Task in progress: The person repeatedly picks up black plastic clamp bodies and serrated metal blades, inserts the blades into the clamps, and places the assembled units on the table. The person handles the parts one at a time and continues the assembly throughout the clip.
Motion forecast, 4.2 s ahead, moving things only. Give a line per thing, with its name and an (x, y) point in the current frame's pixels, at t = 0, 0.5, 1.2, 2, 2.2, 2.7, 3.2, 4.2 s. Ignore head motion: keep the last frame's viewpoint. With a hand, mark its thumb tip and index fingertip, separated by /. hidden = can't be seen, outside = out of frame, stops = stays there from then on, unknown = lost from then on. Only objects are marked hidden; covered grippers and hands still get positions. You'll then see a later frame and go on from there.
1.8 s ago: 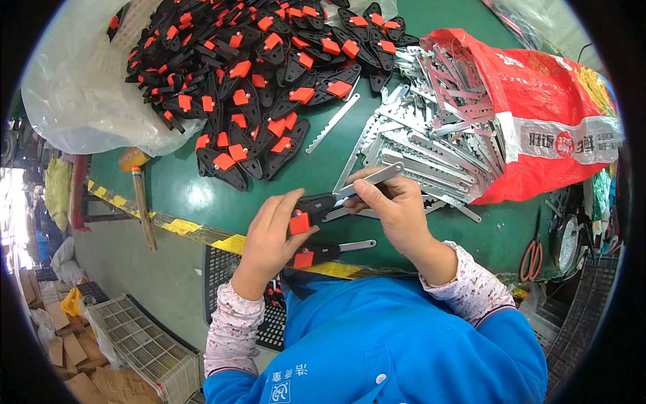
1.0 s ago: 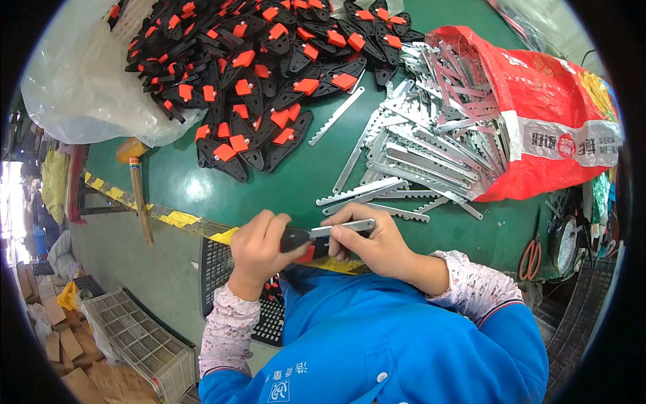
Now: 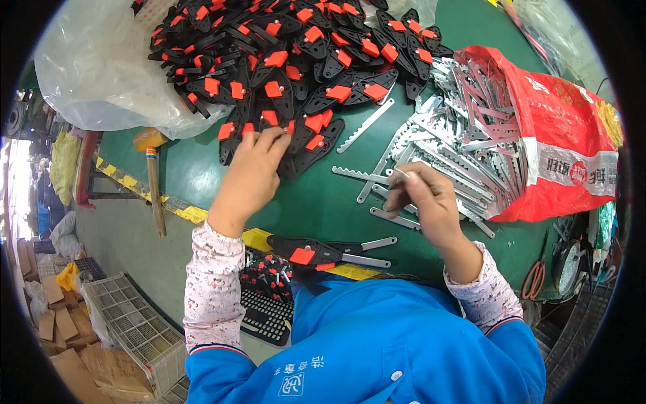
black clamp body with red tab: (273, 144) (294, 209) (333, 232) (316, 241) stops
serrated metal blade: (402, 179) (362, 211) (377, 226) (368, 238) stops
black clamp body with red tab: (234, 153) (246, 188) (246, 188) (249, 185) (286, 204) (307, 217) (326, 219) (304, 231)
serrated metal blade: (363, 176) (363, 176) (363, 176) (350, 196) (359, 194) (360, 209) (368, 212) (355, 224)
black clamp body with red tab: hidden hidden hidden (289, 137) (289, 137) (289, 137) (289, 137) (300, 180)
left hand: (274, 170)/(287, 139) (298, 223)/(299, 188) (323, 247)/(333, 207) (261, 190)/(237, 177) (284, 215)/(281, 184) (303, 236)/(314, 184) (327, 240)/(335, 195) (305, 192)/(291, 157)
right hand: (396, 185)/(388, 185) (384, 219)/(371, 205) (364, 236)/(365, 217) (363, 199)/(363, 191) (368, 201)/(369, 190) (367, 216)/(369, 205) (356, 226)/(360, 210) (362, 138)/(360, 127)

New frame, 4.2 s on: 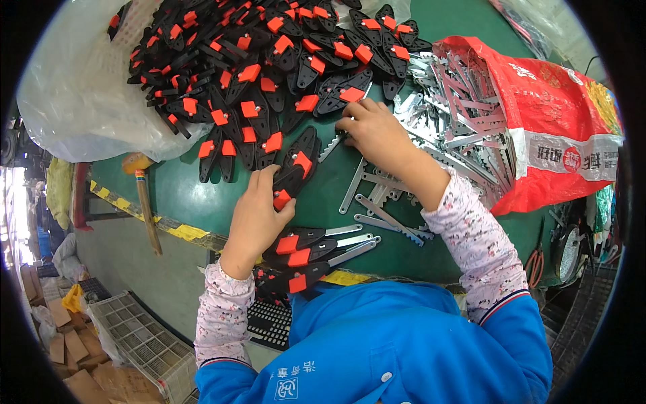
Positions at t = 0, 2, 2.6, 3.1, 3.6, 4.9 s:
black clamp body with red tab: hidden (279, 209) (284, 230) (295, 240) (304, 246) (325, 271)
serrated metal blade: hidden hidden (342, 183) (345, 184) (362, 188) (367, 259)
left hand: (290, 203)/(274, 169) (283, 236)/(265, 196) (295, 239)/(272, 207) (308, 250)/(286, 217) (318, 258)/(297, 224) (342, 261)/(327, 235)
right hand: (343, 143)/(340, 132) (294, 212)/(291, 191) (345, 188)/(333, 173) (350, 187)/(342, 182) (375, 165)/(369, 166) (379, 216)/(386, 206)

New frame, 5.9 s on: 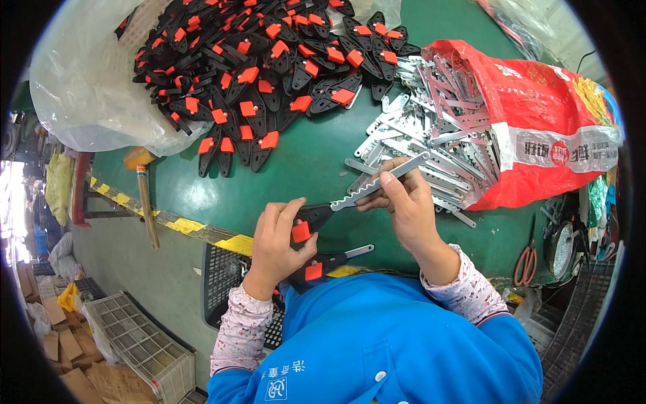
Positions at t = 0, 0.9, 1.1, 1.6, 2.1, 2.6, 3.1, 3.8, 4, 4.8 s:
black clamp body with red tab: (305, 223) (310, 236) (304, 245) (303, 251) stops
serrated metal blade: (378, 183) (363, 218) (349, 226) stops
black clamp body with red tab: (263, 147) (263, 147) (263, 147) (266, 147) (295, 191) (314, 201) (313, 213) (310, 219) (324, 225) (283, 239)
serrated metal blade: hidden (358, 203) (358, 203) (343, 186) (379, 185) (392, 188) (395, 191) (371, 208) (375, 212) (328, 217)
black clamp body with red tab: hidden hidden (244, 141) (245, 138) (258, 172) (257, 174) (257, 174) (257, 174) (257, 174) (274, 175)
left hand: (308, 234)/(300, 199) (316, 248)/(311, 216) (314, 255)/(307, 223) (275, 155)/(253, 136) (281, 190)/(271, 169) (307, 216)/(314, 182) (317, 231)/(317, 192) (306, 235)/(313, 199) (325, 241)/(325, 202) (283, 188)/(263, 170)
right hand: (386, 172)/(378, 170) (370, 203)/(354, 214) (358, 213)/(359, 204) (360, 197)/(356, 186) (387, 185)/(388, 179) (410, 182)/(398, 177) (409, 187)/(398, 183) (363, 211)/(352, 206) (357, 215)/(347, 209) (373, 167)/(376, 161)

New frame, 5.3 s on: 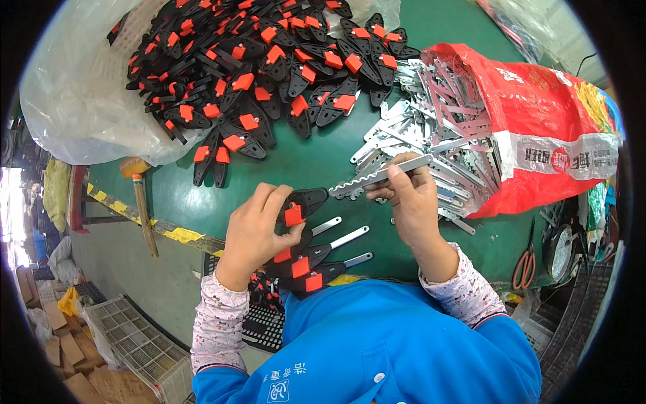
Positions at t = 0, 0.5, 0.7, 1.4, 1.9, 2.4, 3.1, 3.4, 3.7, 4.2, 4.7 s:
black clamp body with red tab: (298, 207) (309, 224) (314, 227) (292, 243) (289, 236) (289, 236) hidden hidden hidden hidden hidden
serrated metal blade: (382, 176) (369, 207) (369, 208) (334, 238) (336, 214) (336, 214) hidden hidden hidden hidden hidden
black clamp body with red tab: (204, 160) (204, 160) (204, 160) (204, 160) (214, 156) (252, 201) (290, 220) (299, 225) (312, 241) (262, 282) hidden
serrated metal blade: hidden hidden hidden (357, 151) (353, 144) (372, 159) (362, 192) (356, 207) (343, 235) (288, 278) hidden
black clamp body with red tab: (240, 141) (240, 141) (240, 141) (240, 141) (244, 143) (302, 186) (302, 186) (302, 186) (302, 186) (299, 186) (306, 238)
black clamp body with red tab: (221, 162) (221, 162) (221, 162) (221, 162) (236, 160) (264, 172) stops
left hand: (294, 226)/(289, 191) (304, 237)/(302, 201) (315, 245)/(311, 205) (304, 260)/(310, 227) (233, 163)/(218, 144) (268, 203)/(261, 191) (295, 237)/(293, 194) (308, 245)/(304, 205) (338, 270)/(310, 215) (269, 296)/(260, 261) (297, 246)/(304, 218)
right hand: (390, 166)/(387, 164) (351, 207)/(351, 207) (358, 202)/(343, 204) (356, 170)/(348, 143) (349, 159)/(348, 140) (363, 161)/(346, 167) (349, 195)/(340, 185) (333, 222)/(332, 212) (339, 239)/(340, 225) (315, 215)/(314, 191) (320, 227)/(326, 215)

